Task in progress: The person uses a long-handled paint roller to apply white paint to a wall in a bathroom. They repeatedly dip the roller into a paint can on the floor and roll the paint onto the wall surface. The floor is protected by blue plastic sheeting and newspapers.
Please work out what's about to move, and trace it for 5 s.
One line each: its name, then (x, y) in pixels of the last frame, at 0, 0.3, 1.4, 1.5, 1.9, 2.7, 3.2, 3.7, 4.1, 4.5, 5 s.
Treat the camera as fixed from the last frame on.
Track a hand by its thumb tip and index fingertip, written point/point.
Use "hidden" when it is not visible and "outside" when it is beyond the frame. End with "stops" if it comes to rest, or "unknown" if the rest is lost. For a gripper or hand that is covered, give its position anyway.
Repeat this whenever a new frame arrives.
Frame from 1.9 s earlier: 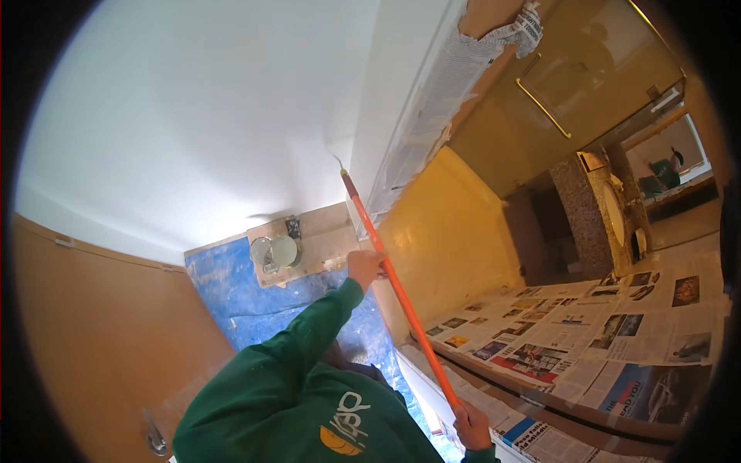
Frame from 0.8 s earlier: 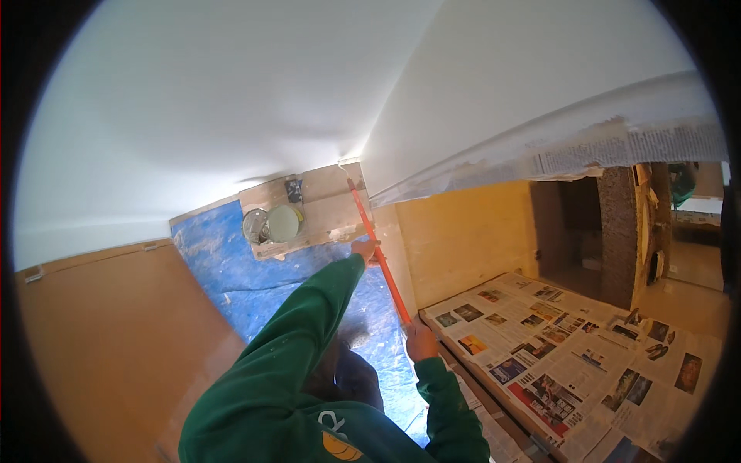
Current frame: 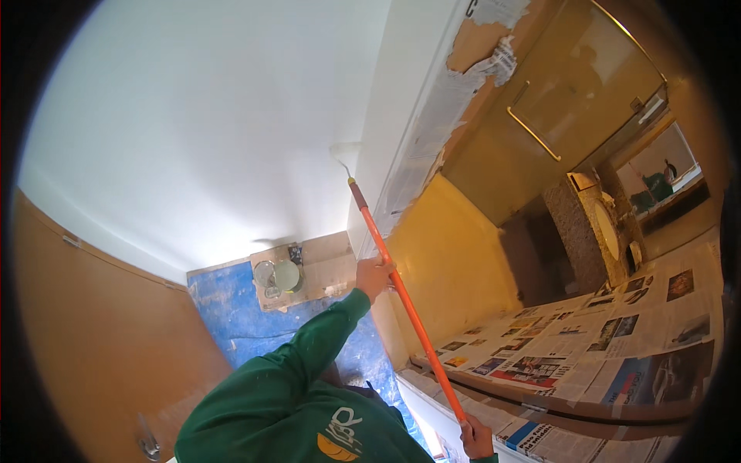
paint roller with long orange pole: (401, 288) (408, 275) (391, 267) (393, 263) (383, 274) (396, 194) (404, 155) (385, 202) (415, 125) (391, 237) (386, 292)
left hand: (394, 266)/(394, 268) (406, 258)/(403, 257) (394, 262)/(392, 261) (396, 258)/(395, 257) (382, 268)/(380, 264) (403, 194)/(400, 189) (412, 142)/(406, 138) (394, 208)/(391, 210) (424, 118)/(416, 121) (395, 243)/(392, 245) (385, 285)/(384, 290)
right hand: (465, 423)/(463, 416) (467, 431)/(465, 420) (441, 411)/(440, 402) (439, 410)/(439, 401) (430, 407)/(426, 403) (431, 364)/(425, 360) (431, 348)/(422, 345) (419, 371)/(417, 366) (437, 336)/(423, 333) (432, 391)/(423, 392) (438, 412)/(433, 415)

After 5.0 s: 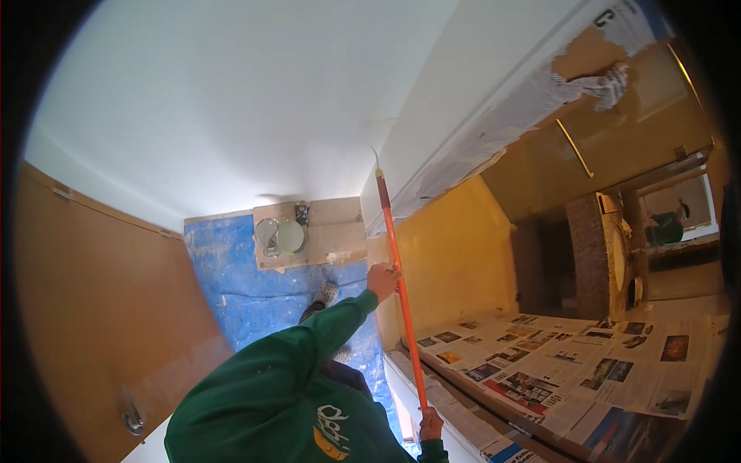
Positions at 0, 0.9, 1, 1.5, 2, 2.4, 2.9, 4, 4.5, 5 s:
paint roller with long orange pole: (399, 279) (368, 310) (364, 313) (332, 338) (312, 315) (297, 284) (284, 280) (275, 281) (276, 281) (295, 300)
left hand: (401, 272)/(398, 276) (374, 307)/(368, 314) (366, 311)/(360, 314) (312, 248)/(307, 254) (306, 283)/(307, 287) (233, 308)/(239, 307) (187, 332)/(192, 336) (195, 304)/(198, 308) (203, 296)/(205, 300) (227, 300)/(237, 306)
right hand: (426, 410)/(420, 411) (407, 439)/(405, 442) (405, 445)/(403, 448) outside (352, 426)/(356, 423) (314, 351)/(314, 354) (288, 313)/(285, 318) (273, 314)/(270, 320) (271, 312)/(269, 315) (307, 379)/(312, 377)

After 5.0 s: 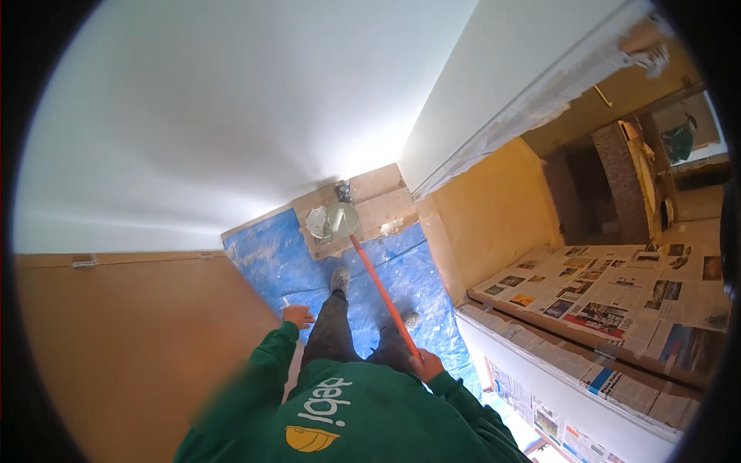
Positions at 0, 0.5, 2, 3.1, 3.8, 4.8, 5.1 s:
paint roller with long orange pole: (377, 284) (439, 304) (449, 234) (412, 225) (457, 240) (514, 182) (494, 189)
left hand: (301, 306)/(311, 308) (432, 300)/(433, 295) (442, 234)/(437, 230) (370, 265)/(369, 270) (461, 245)/(459, 248) (531, 219)/(527, 223) (511, 229)/(508, 235)
right hand: (411, 358)/(413, 354) (487, 402)/(471, 400) (491, 339)/(483, 333) (433, 277)/(429, 282) (492, 342)/(482, 341) (514, 327)/(502, 319) (504, 333)/(495, 322)

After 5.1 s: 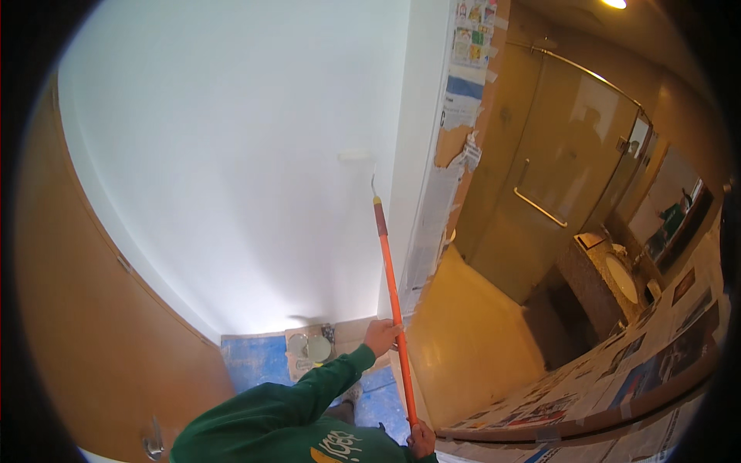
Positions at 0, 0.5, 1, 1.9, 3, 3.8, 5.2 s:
paint roller with long orange pole: (394, 299) (403, 198) (397, 307) (380, 362) (370, 358) (380, 317) (393, 231)
left hand: (402, 324)/(404, 331) (408, 214)/(412, 222) (403, 332)/(405, 336) (386, 369)/(387, 373) (372, 364)/(373, 369) (382, 329)/(382, 334) (392, 241)/(393, 247)
right hand: (418, 425)/(413, 417) (419, 354)/(411, 349) (420, 430)/(417, 425) (401, 428)/(399, 429) (383, 427)/(381, 430) (392, 443)/(389, 436) (402, 377)/(403, 368)

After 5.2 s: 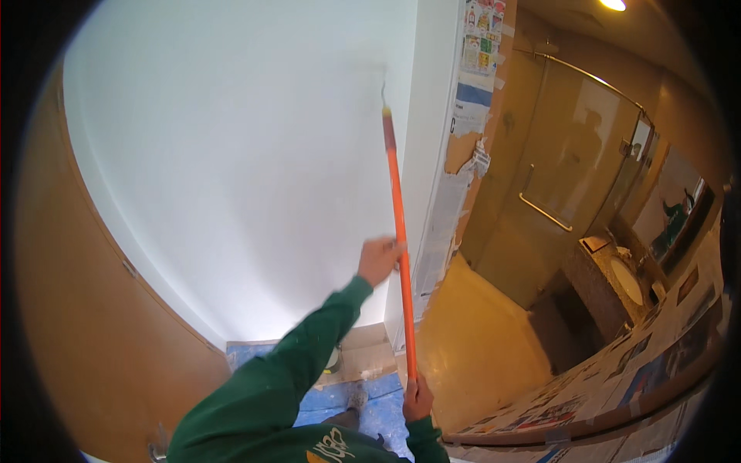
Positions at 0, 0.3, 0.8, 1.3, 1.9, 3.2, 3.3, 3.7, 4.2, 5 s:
paint roller with long orange pole: (401, 237) (395, 270) (404, 140) (401, 278) (390, 358) (382, 361) (385, 357) (397, 354) (407, 350) (388, 362)
left hand: (400, 246)/(401, 253) (399, 284)/(401, 297) (405, 131)/(408, 147) (403, 292)/(406, 304) (392, 364)/(395, 374) (389, 381)/(389, 383) (392, 372)/(391, 376) (399, 351)/(399, 357) (408, 352)/(410, 355) (310, 397)/(310, 401)
right hand: (411, 382)/(411, 373) (410, 404)/(410, 395) (413, 301)/(413, 292) (417, 410)/(420, 402) (413, 451)/(414, 449) (394, 399)/(395, 404) (397, 398)/(398, 403) (424, 422)/(422, 425) (442, 437)/(440, 439) (399, 397)/(401, 402)

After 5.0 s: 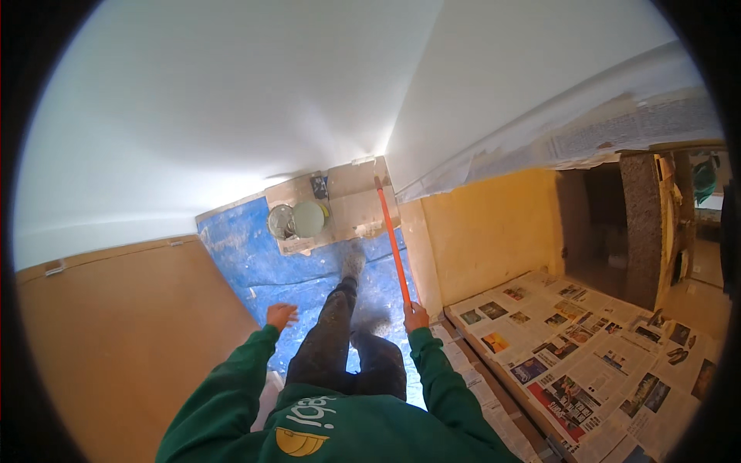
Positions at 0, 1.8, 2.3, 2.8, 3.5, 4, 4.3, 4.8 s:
paint roller with long orange pole: (394, 244) hidden (430, 270) (394, 283) (364, 256) (367, 270) (379, 314) (485, 260)
left hand: (295, 307)/(296, 309) (278, 345)/(276, 333) (268, 360)/(273, 363) (258, 368)/(263, 370) (231, 388)/(235, 389) (207, 414)/(209, 415) (206, 398)/(208, 399) outside/(373, 447)
right hand: (406, 303)/(408, 305) (489, 425)/(478, 408) (424, 412)/(422, 404) (412, 400)/(412, 395) (375, 313)/(378, 318) (386, 361)/(386, 362) (388, 421)/(393, 423) (385, 421)/(388, 423)

